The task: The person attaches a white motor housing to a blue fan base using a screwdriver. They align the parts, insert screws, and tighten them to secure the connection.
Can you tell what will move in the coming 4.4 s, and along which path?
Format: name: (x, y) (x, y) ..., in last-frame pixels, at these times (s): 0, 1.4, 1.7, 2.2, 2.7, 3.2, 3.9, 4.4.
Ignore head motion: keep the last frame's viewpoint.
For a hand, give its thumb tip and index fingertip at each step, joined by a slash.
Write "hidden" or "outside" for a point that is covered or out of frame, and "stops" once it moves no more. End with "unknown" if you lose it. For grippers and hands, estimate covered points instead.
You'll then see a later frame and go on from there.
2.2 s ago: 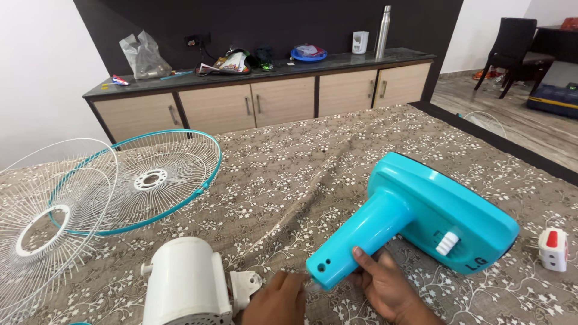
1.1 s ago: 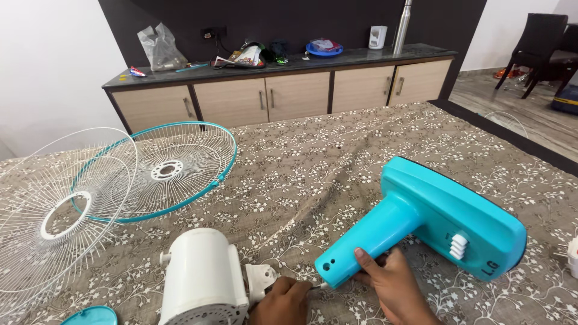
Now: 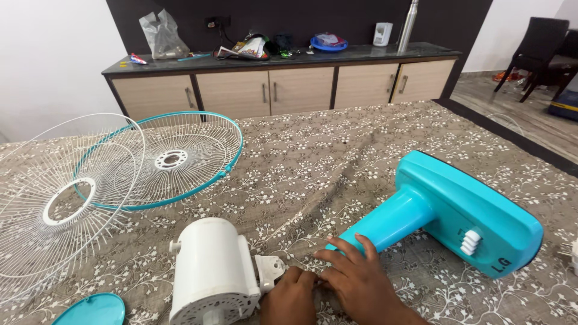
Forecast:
blue fan base: (437, 211) (440, 215) (437, 216) (439, 215) (439, 217) (439, 217) (444, 221) (439, 221)
white motor housing: (215, 271) (213, 276) (210, 277) (212, 276) (210, 278) stops
grey motor cable: (320, 279) (311, 285) (308, 285) (301, 286) (302, 289) (296, 293) (299, 299) (307, 293)
left hand: (306, 290)/(310, 282) (295, 296)/(302, 279) (289, 295)/(289, 281) (289, 292)/(290, 285) (283, 299)/(281, 287) (284, 297)/(280, 286) (281, 301)/(275, 260) (288, 310)/(291, 271)
right hand: (327, 281)/(325, 278) (322, 287)/(317, 278) (318, 287)/(318, 278) (310, 290)/(308, 279) (318, 290)/(318, 278) (309, 292)/(308, 284) (310, 294)/(311, 285) (325, 282)/(324, 265)

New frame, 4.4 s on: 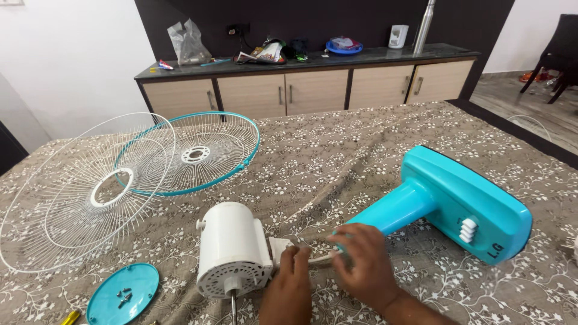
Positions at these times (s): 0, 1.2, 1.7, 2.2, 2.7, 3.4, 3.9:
blue fan base: (439, 202) (410, 210) (402, 208) (394, 206) (395, 206) (391, 212) (392, 209)
grey motor cable: (319, 259) (294, 249) (294, 249) (294, 249) (294, 249) hidden hidden
left hand: (302, 281)/(304, 247) (301, 258)/(295, 245) (247, 248)/(226, 215) (240, 251)/(220, 215) (241, 251)/(221, 214) (246, 253)/(224, 217) (232, 248)/(210, 223)
right hand: (334, 255)/(334, 240) (349, 227)/(348, 232) (339, 218)/(345, 219) (331, 210)/(337, 212) (331, 207)/(335, 210) (321, 216)/(321, 222) (331, 225)/(324, 240)

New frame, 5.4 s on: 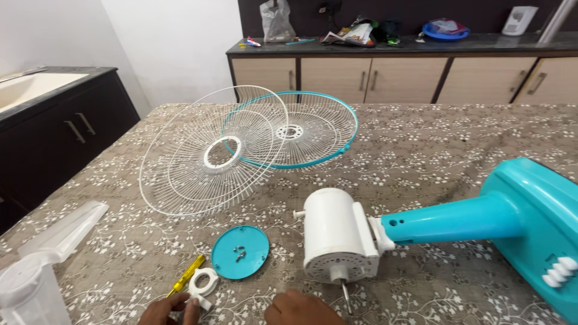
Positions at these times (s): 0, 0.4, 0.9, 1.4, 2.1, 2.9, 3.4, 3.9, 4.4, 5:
long metal bolt: hidden hidden hidden (425, 295) (402, 209) (392, 216) (393, 218) (393, 219) (395, 221) hidden
left hand: (196, 299)/(186, 294) (191, 292)/(180, 288) (388, 315)/(390, 303) (406, 281)/(411, 285) (394, 246)/(401, 243) (392, 247)/(397, 241) (388, 246)/(396, 239) (402, 246)/(402, 238) (397, 240)/(395, 231) (393, 249)/(399, 243)
right hand: (274, 324)/(280, 318) outside (421, 320)/(426, 316) (432, 308)/(425, 291) (406, 212)/(412, 205) (396, 218)/(396, 212) (397, 223)/(398, 218) (418, 244)/(398, 218) (421, 254)/(402, 220) (414, 248)/(402, 220)

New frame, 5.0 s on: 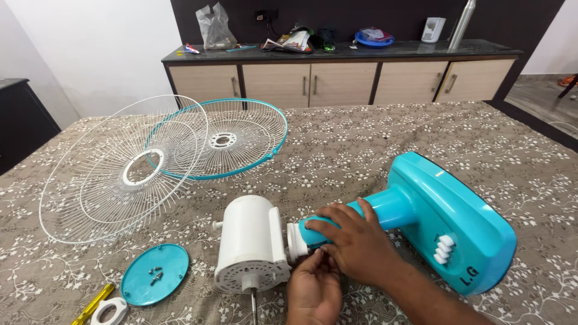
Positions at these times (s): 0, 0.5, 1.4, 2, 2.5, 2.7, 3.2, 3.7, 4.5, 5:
right hand: (324, 250)/(311, 224) (321, 245)/(309, 221) (323, 246)/(311, 224) (322, 247)/(310, 222) (327, 248)/(310, 219) (326, 248)/(310, 220) (330, 244)/(313, 216) (332, 247)/(338, 238) (334, 249)/(325, 245) (337, 252)/(325, 234)

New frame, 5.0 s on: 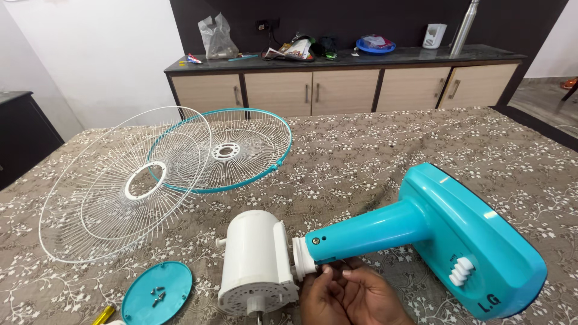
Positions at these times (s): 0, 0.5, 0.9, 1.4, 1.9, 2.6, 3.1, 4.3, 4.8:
blue fan base: (433, 229) (433, 229) (433, 229) (433, 229) (433, 229) (433, 229) (433, 229) (446, 233) (438, 232)
yellow screwdriver: (104, 315) (104, 315) (104, 315) outside outside outside outside (355, 236) (318, 228)
left hand: (326, 271)/(328, 259) (348, 307)/(338, 276) outside/(72, 323) outside outside (337, 304)/(327, 275) (335, 288)/(339, 264) (327, 276)/(335, 265) (328, 276)/(334, 262)
right hand: (349, 272)/(336, 252) (349, 275)/(333, 261) (353, 275)/(337, 261) (360, 275)/(339, 264) (359, 275)/(335, 261) (366, 260)/(339, 251) (367, 264)/(339, 259) (368, 222)/(360, 215) (322, 214)/(326, 190)

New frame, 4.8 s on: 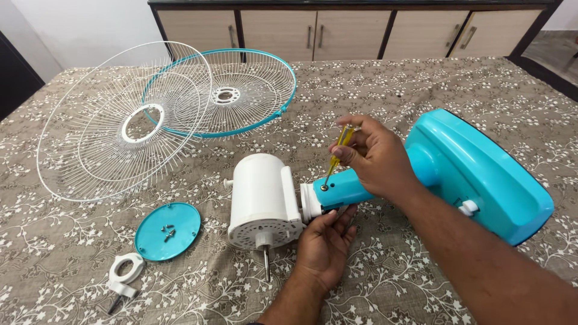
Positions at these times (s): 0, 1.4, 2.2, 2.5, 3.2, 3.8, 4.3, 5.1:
yellow screwdriver: (338, 153) (337, 160) (340, 163) (340, 163) (345, 160) (344, 161) (341, 161) (355, 184)
right hand: (333, 150)/(337, 126) (329, 146)/(328, 129) (328, 150)/(330, 138) (331, 151)/(333, 135) (334, 152)/(333, 139) (331, 153)/(334, 140) (334, 158)/(329, 146) (337, 186)/(349, 173)

